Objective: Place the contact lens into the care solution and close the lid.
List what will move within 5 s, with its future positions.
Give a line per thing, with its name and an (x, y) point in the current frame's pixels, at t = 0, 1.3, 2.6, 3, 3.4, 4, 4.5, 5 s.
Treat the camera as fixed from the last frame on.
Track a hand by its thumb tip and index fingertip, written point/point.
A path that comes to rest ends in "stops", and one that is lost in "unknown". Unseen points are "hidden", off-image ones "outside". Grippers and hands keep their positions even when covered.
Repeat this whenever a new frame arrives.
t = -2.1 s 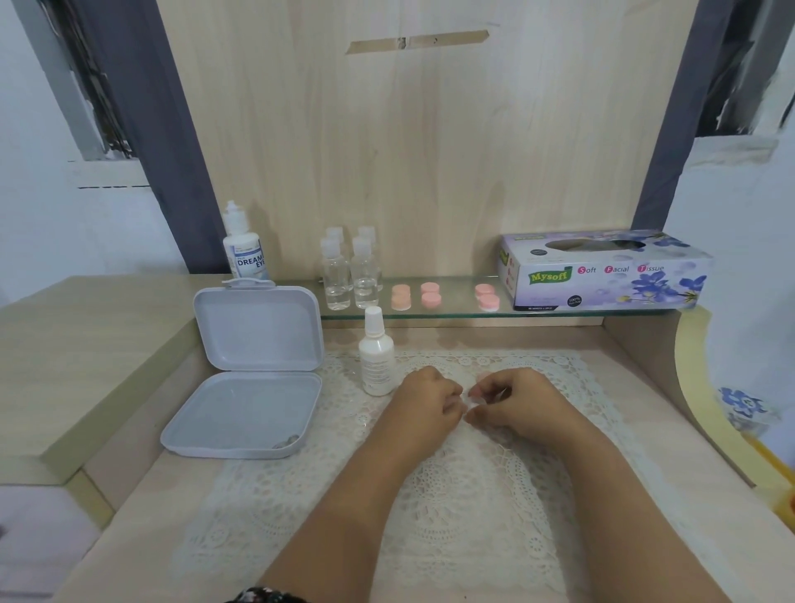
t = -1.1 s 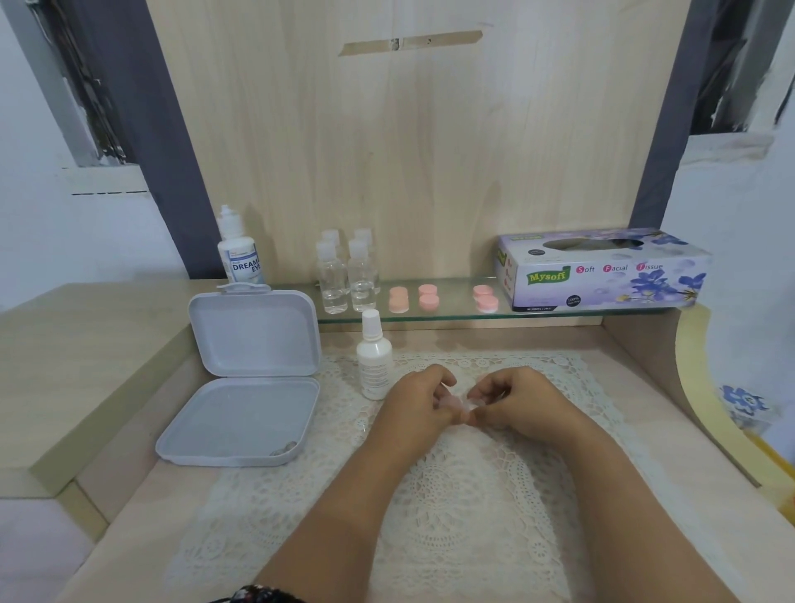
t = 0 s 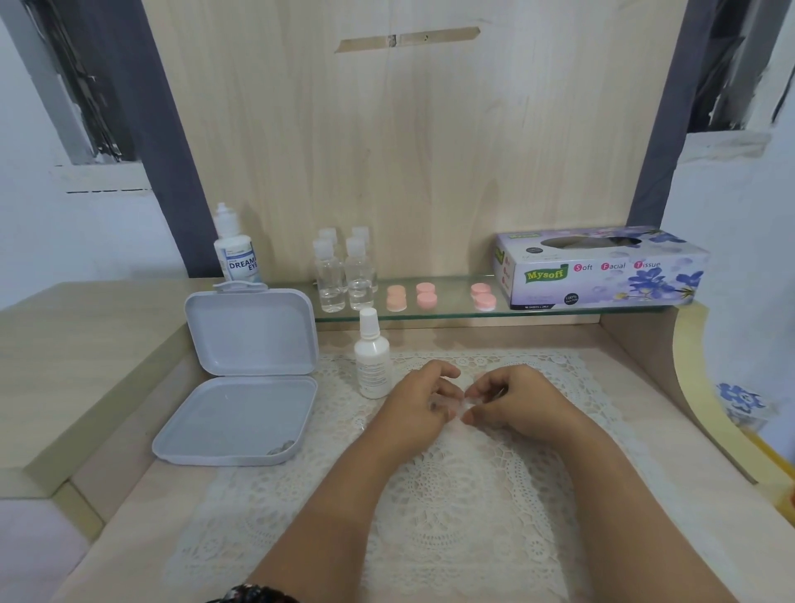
translucent pinkish lens cap: hidden hidden (481, 378) (486, 380) (468, 397) stops
left hand: (453, 402)/(461, 371) (462, 402)/(454, 393) (455, 396)/(455, 386) stops
right hand: (461, 421)/(466, 402) (462, 419)/(467, 401) (478, 378)/(481, 366) (482, 385)/(478, 373) (472, 406)/(459, 388) (465, 407)/(462, 390) (471, 411)/(451, 384) (458, 416)/(461, 382)

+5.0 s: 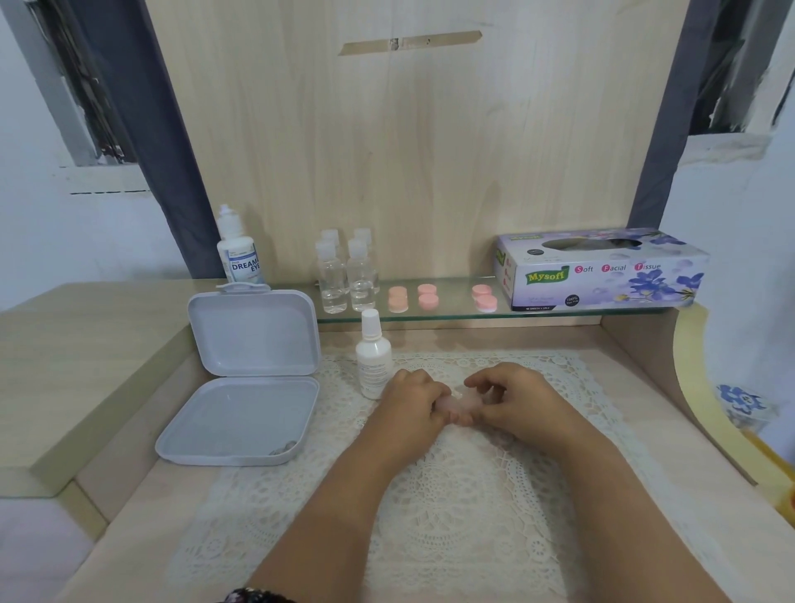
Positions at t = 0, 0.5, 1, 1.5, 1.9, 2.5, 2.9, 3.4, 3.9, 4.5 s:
right hand: (459, 417)/(462, 383) (476, 403)/(458, 381) (456, 404)/(460, 387) (470, 399)/(454, 382) (458, 403)/(453, 385) (462, 396)/(462, 392) (457, 399)/(463, 386) (466, 399)/(452, 374) (467, 402)/(457, 373) (455, 396)/(455, 390)

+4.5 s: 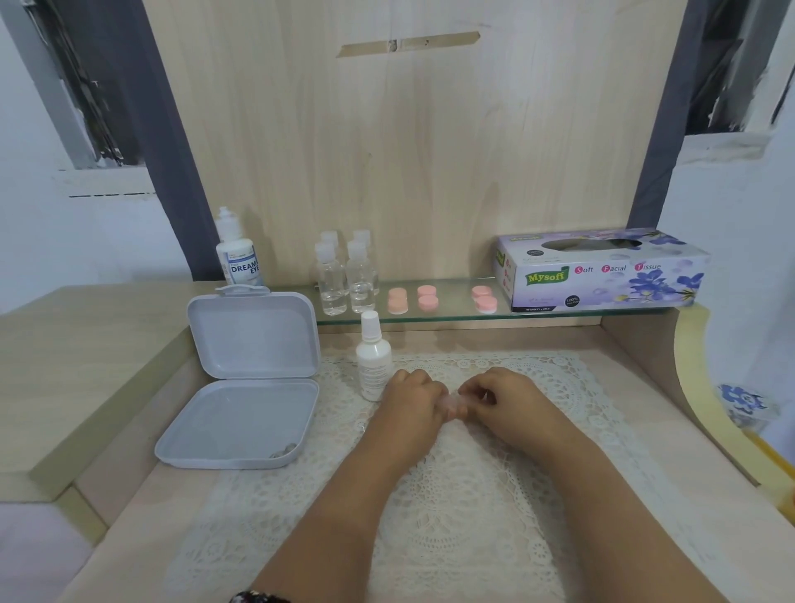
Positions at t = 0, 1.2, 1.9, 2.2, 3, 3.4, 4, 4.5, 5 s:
translucent contact lens case: (455, 408) (456, 406) (460, 389) (468, 341) (456, 297) stops
translucent pinkish lens cap: (447, 404) (450, 404) (451, 384) (459, 333) (455, 289) stops
translucent pinkish lens cap: (463, 405) (466, 402) (474, 388) (478, 346) (457, 300) stops
white contact lens case: (484, 303) (484, 303) (484, 303) (484, 303) (484, 303) (485, 301) (496, 336) (463, 404) (457, 404)
pink lens cap: (481, 291) (481, 291) (481, 291) (481, 291) (481, 291) (481, 290) (488, 323) (451, 398) (447, 398)
pink lens cap: (487, 302) (487, 302) (487, 302) (487, 302) (486, 301) (486, 301) (503, 337) (473, 398) (468, 397)
left hand: (451, 393)/(449, 384) (449, 392)/(444, 394) (432, 382)/(433, 373) (422, 387)/(423, 400) (419, 389)/(423, 400) (420, 388)/(425, 396) (422, 390)/(425, 399) (449, 397)/(452, 371) (444, 389)/(445, 381)
right hand: (455, 397)/(456, 391) (466, 402)/(457, 391) (474, 399)/(470, 383) (468, 353)/(477, 346) (446, 303)/(473, 291) (483, 293)/(493, 307) (494, 338)/(496, 338) (472, 401)/(459, 384) (462, 399)/(458, 382)

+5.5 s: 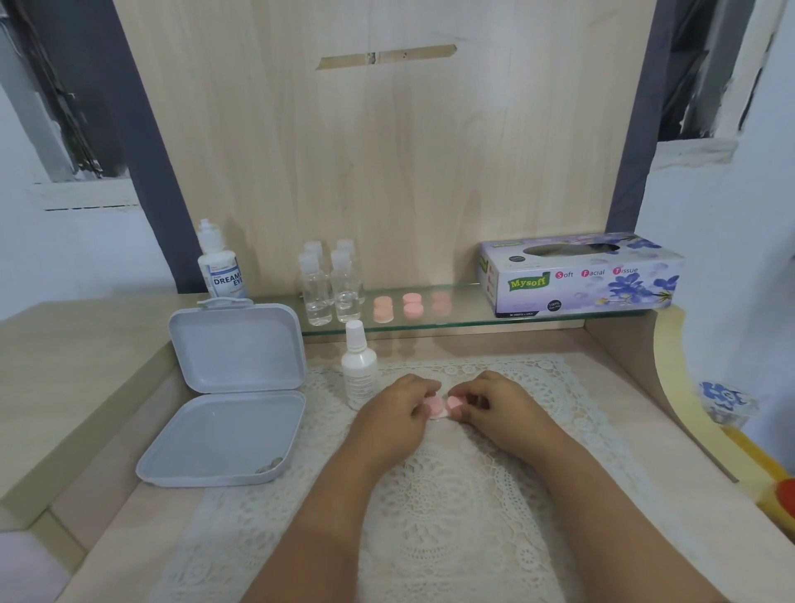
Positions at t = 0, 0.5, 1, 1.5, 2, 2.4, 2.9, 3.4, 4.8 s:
pink lens cap: (434, 405) (433, 405) (432, 404) (433, 403) (433, 402) (432, 401) (426, 387) (439, 379) (438, 381)
left hand: (429, 400)/(440, 378) (431, 401)/(439, 381) (435, 402)/(441, 373) (438, 403)/(437, 374) (444, 406)/(436, 368) (442, 403)/(434, 370) (433, 385)/(430, 364) (438, 377)/(440, 374) (436, 401)/(427, 385)

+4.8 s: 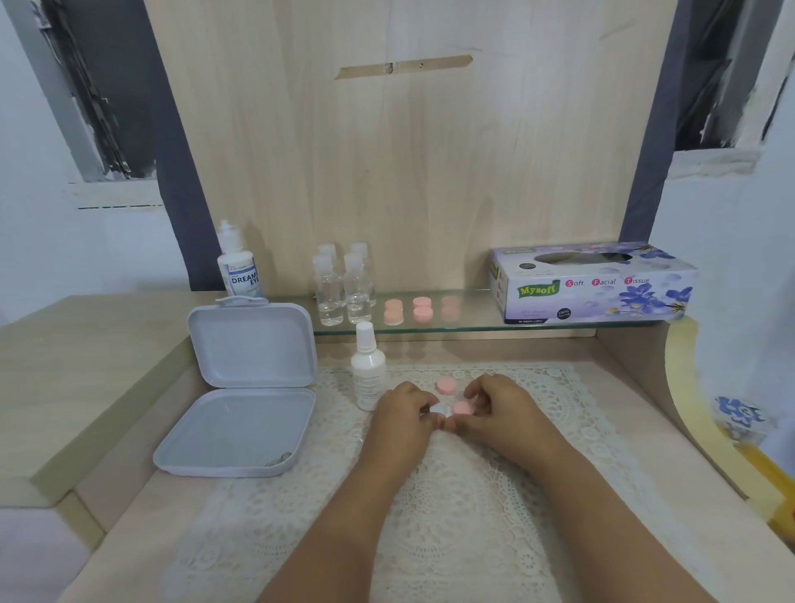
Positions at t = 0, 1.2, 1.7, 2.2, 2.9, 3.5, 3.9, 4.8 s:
white contact lens case: (451, 412) (450, 412) (450, 412) (450, 412) (452, 412) (452, 411) (444, 404) (275, 386)
pink lens cap: (462, 408) (462, 408) (463, 408) (463, 410) (476, 387) (470, 391) stops
left hand: (442, 404)/(435, 388) (442, 404)/(436, 390) (442, 407)/(435, 391) (442, 406)/(436, 391) (441, 405)/(438, 392) (442, 408)/(437, 389) (436, 404)/(436, 400) (258, 391)/(270, 376)
right hand: (442, 417)/(462, 395) (451, 415)/(466, 399) (458, 413)/(458, 405) (460, 416)/(453, 392) (476, 392)/(468, 376) (475, 393)/(468, 389) (478, 386)/(472, 381) (352, 399)/(343, 406)

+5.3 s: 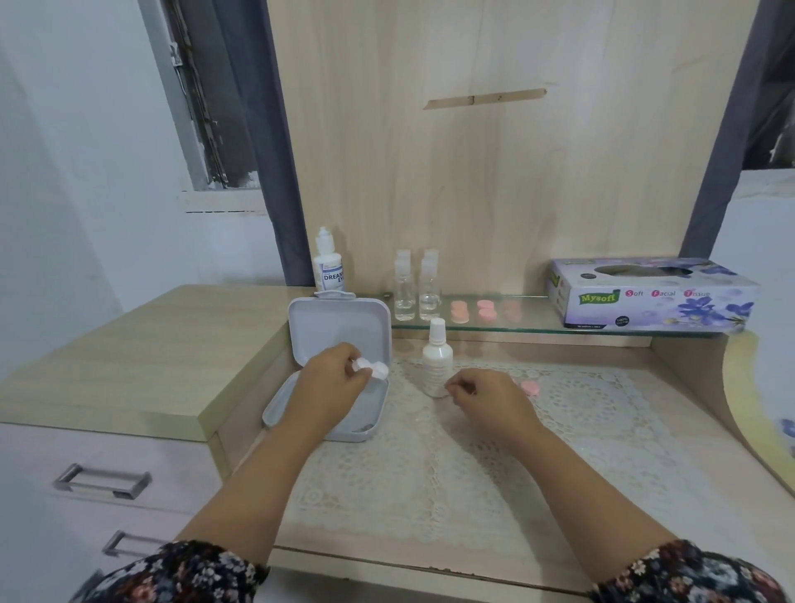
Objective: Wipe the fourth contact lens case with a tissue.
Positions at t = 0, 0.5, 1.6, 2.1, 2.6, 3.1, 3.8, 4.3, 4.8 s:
white contact lens case: (371, 368) (493, 408) hidden hidden hidden hidden hidden hidden hidden
white tissue: hidden hidden hidden hidden (631, 270) (628, 264) (637, 252) (635, 261) (647, 253)
left hand: (364, 364)/(361, 360) (487, 402)/(483, 393) (602, 266)/(603, 277) (599, 270)/(604, 273) (612, 253)/(616, 256) (616, 251)/(612, 255) (634, 267)/(625, 266) (616, 255)/(615, 268) (638, 252)/(611, 275)
right hand: (455, 382)/(445, 387) (541, 390)/(531, 398) (664, 256)/(647, 256) (666, 262)/(649, 269) (668, 262)/(651, 269) (669, 266)/(654, 256) (674, 267)/(667, 258) (668, 256)/(658, 258) (653, 270)/(652, 249)

